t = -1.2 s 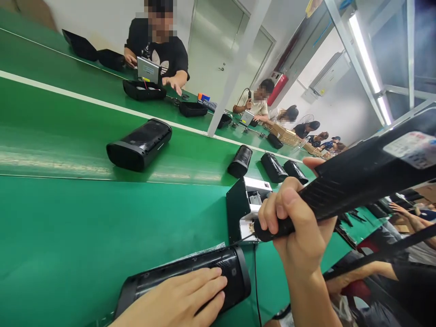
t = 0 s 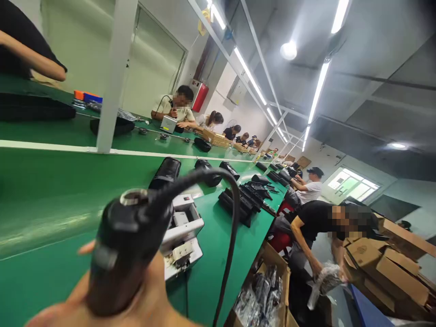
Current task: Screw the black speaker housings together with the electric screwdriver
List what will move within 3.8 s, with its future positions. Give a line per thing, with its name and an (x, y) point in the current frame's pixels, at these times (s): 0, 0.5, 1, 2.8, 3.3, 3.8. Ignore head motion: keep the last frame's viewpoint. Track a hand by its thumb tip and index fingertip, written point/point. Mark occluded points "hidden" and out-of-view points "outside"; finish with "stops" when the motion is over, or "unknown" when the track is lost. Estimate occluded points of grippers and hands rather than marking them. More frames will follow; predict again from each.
black electric screwdriver: hidden (245, 188) (255, 222) hidden (244, 189) (237, 201)

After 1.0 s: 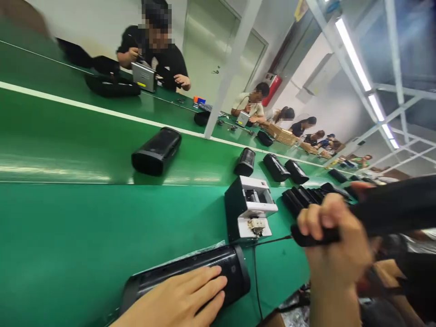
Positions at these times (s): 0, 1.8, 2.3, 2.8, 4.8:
black electric screwdriver: (371, 214) hidden (341, 185) (367, 186) (409, 199)
black speaker housing with grille: (185, 286) hidden hidden (185, 287) (180, 275)

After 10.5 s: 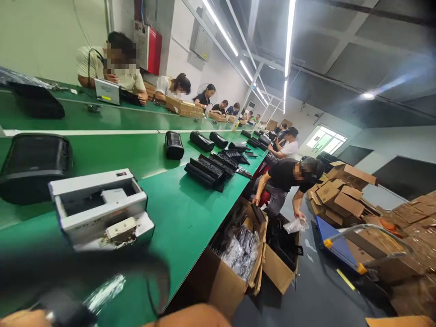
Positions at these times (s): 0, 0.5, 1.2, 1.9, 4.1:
black electric screwdriver: hidden (194, 153) (166, 178) (133, 182) hidden

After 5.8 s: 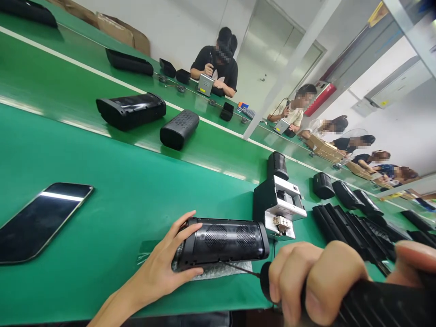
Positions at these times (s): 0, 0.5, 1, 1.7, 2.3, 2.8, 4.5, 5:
black electric screwdriver: hidden hidden (309, 236) (381, 207) hidden hidden (305, 246) (325, 239)
left hand: (197, 259)/(198, 225) (197, 263)/(199, 229) (197, 260)/(196, 226) (198, 245)/(196, 219) (201, 252)/(200, 221) (205, 255)/(203, 222) (207, 259)/(205, 223) (202, 257)/(202, 225)

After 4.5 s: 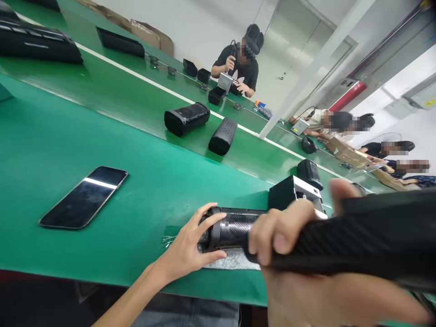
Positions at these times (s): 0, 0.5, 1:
black electric screwdriver: (347, 241) (359, 242) (335, 237)
right hand: (347, 265)/(302, 200) (418, 243)/(371, 215) (356, 228)/(331, 221)

